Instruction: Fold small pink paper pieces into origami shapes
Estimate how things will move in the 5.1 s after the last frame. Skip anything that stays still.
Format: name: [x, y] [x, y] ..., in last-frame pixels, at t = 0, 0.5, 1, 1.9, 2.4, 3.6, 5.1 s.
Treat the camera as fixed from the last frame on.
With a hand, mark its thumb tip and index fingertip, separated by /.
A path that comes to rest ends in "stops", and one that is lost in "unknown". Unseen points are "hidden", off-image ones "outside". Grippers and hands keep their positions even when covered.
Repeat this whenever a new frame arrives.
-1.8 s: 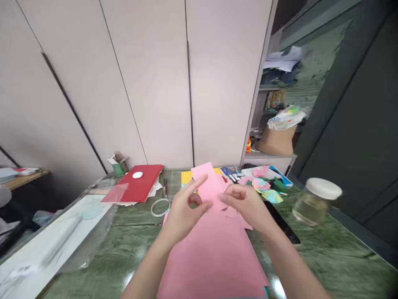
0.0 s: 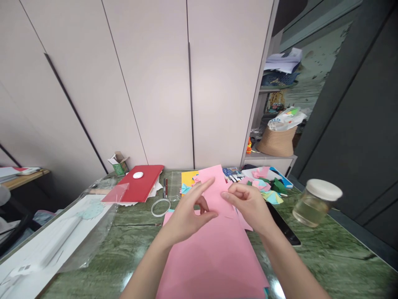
small pink paper square: [216, 190] [214, 189] [210, 185] [217, 198] [219, 196] [222, 212] [219, 189]
left hand: [215, 212]/[213, 179] [213, 210]/[208, 175] [211, 207]/[204, 172] [212, 224]/[227, 209] [210, 217]/[215, 192] [203, 233]/[214, 192] [199, 196]/[204, 172]
right hand: [222, 193]/[232, 203] [222, 194]/[228, 202] [221, 195]/[226, 204] [224, 193]/[229, 195] [232, 185]/[231, 172] [236, 203]/[229, 183] [235, 191]/[233, 187]

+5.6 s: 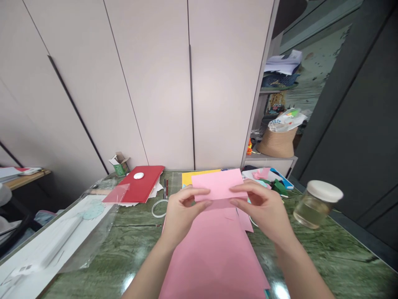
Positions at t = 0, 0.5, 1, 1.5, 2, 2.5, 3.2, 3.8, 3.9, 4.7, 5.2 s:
small pink paper square: [218, 191] [219, 198] [218, 204] [218, 205] [218, 207] [221, 205] [220, 212] [217, 213] [214, 211] [214, 207] [212, 203]
left hand: [211, 201]/[210, 194] [215, 206]/[214, 199] [217, 210]/[211, 203] [219, 213]/[210, 205] [218, 213]/[211, 209] [216, 208]/[213, 214] [218, 210]/[215, 216] [220, 209]/[214, 211] [218, 209]/[213, 208] [216, 215]/[218, 197] [212, 202]/[212, 191]
right hand: [231, 199]/[230, 193] [229, 201]/[229, 194] [224, 207]/[226, 204] [221, 209]/[224, 208] [217, 210]/[220, 209] [219, 209]/[222, 209] [221, 206]/[222, 214] [222, 204]/[221, 210] [225, 203]/[219, 207] [219, 207]/[218, 205] [221, 202]/[222, 205]

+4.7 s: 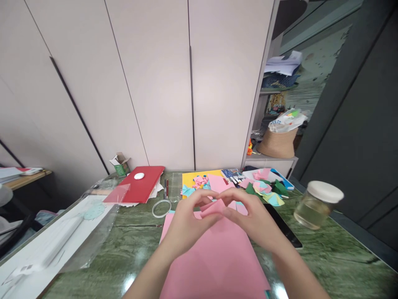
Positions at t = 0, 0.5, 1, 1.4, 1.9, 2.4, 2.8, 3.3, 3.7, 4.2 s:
small pink paper square: [214, 208] [212, 203] [214, 201] [214, 202] [214, 202] [217, 200] [217, 201] [216, 194] [222, 199] [217, 198]
left hand: [216, 215]/[218, 197] [213, 203]/[212, 192] [212, 200]/[212, 187] [213, 200]/[213, 189] [210, 196]/[205, 190] [214, 204]/[213, 201] [215, 205]/[212, 204] [207, 193]/[202, 185] [214, 199]/[210, 191] [208, 194]/[202, 188]
right hand: [219, 207]/[218, 205] [221, 202]/[222, 205] [217, 204]/[214, 191] [214, 202]/[212, 193] [215, 205]/[211, 186] [221, 198]/[227, 177] [224, 197]/[228, 180] [224, 195]/[225, 178] [217, 198]/[224, 206] [225, 198]/[230, 207]

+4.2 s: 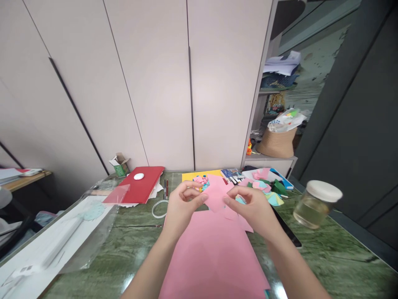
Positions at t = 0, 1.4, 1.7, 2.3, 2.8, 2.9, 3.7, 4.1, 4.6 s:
small pink paper square: [216, 198] [217, 204] [219, 205] [220, 207] [222, 207] [223, 207] [212, 196] [210, 194] [213, 198]
left hand: [208, 194]/[201, 188] [208, 198]/[205, 193] [211, 201]/[208, 195] [210, 201]/[205, 195] [213, 202]/[208, 194] [214, 202]/[208, 194] [199, 191]/[191, 191] [199, 188]/[193, 187] [205, 191]/[198, 191]
right hand: [224, 198]/[230, 206] [221, 197]/[222, 201] [217, 202]/[215, 204] [215, 205]/[216, 209] [215, 203]/[215, 206] [216, 204]/[216, 207] [226, 200]/[230, 206] [230, 194]/[230, 195] [225, 209]/[221, 183]

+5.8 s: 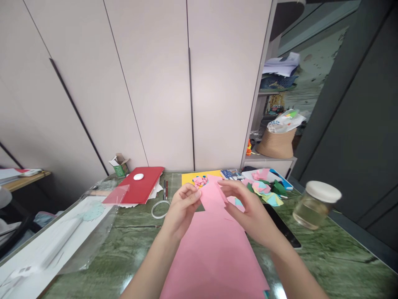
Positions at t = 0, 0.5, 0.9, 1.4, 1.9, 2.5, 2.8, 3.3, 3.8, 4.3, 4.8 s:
small pink paper square: [212, 199] [215, 206] [214, 204] [216, 206] [217, 210] [223, 206] stops
left hand: [202, 190]/[195, 193] [207, 196]/[201, 194] [206, 194]/[201, 195] [208, 194]/[205, 193] [212, 203]/[212, 201] [219, 209]/[219, 197] [220, 209]/[221, 201] [214, 206]/[212, 197] [214, 205]/[211, 211] [217, 207]/[221, 209] [215, 206]/[219, 201]
right hand: [224, 201]/[217, 184] [233, 210]/[217, 206] [228, 209]/[220, 185] [229, 209]/[216, 213] [221, 217]/[220, 218] [218, 200]/[224, 203] [217, 200]/[224, 202] [218, 200]/[222, 204] [219, 199]/[222, 205] [220, 199]/[220, 204] [222, 200]/[225, 205]

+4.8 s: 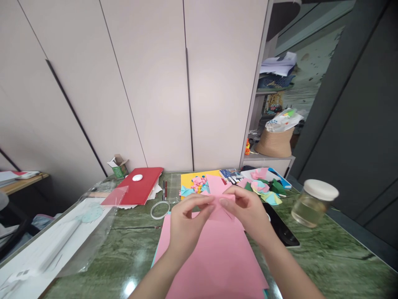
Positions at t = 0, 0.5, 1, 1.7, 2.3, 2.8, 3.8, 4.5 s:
small pink paper square: [222, 206] [221, 206] [221, 204] [221, 202] [222, 204] [223, 204] [226, 198] [224, 199]
right hand: [220, 199]/[223, 205] [225, 194]/[231, 207] [219, 200]/[222, 208] [216, 199]/[216, 205] [223, 197]/[228, 207] [227, 192]/[230, 203] [222, 193]/[224, 204] [220, 195]/[219, 203]

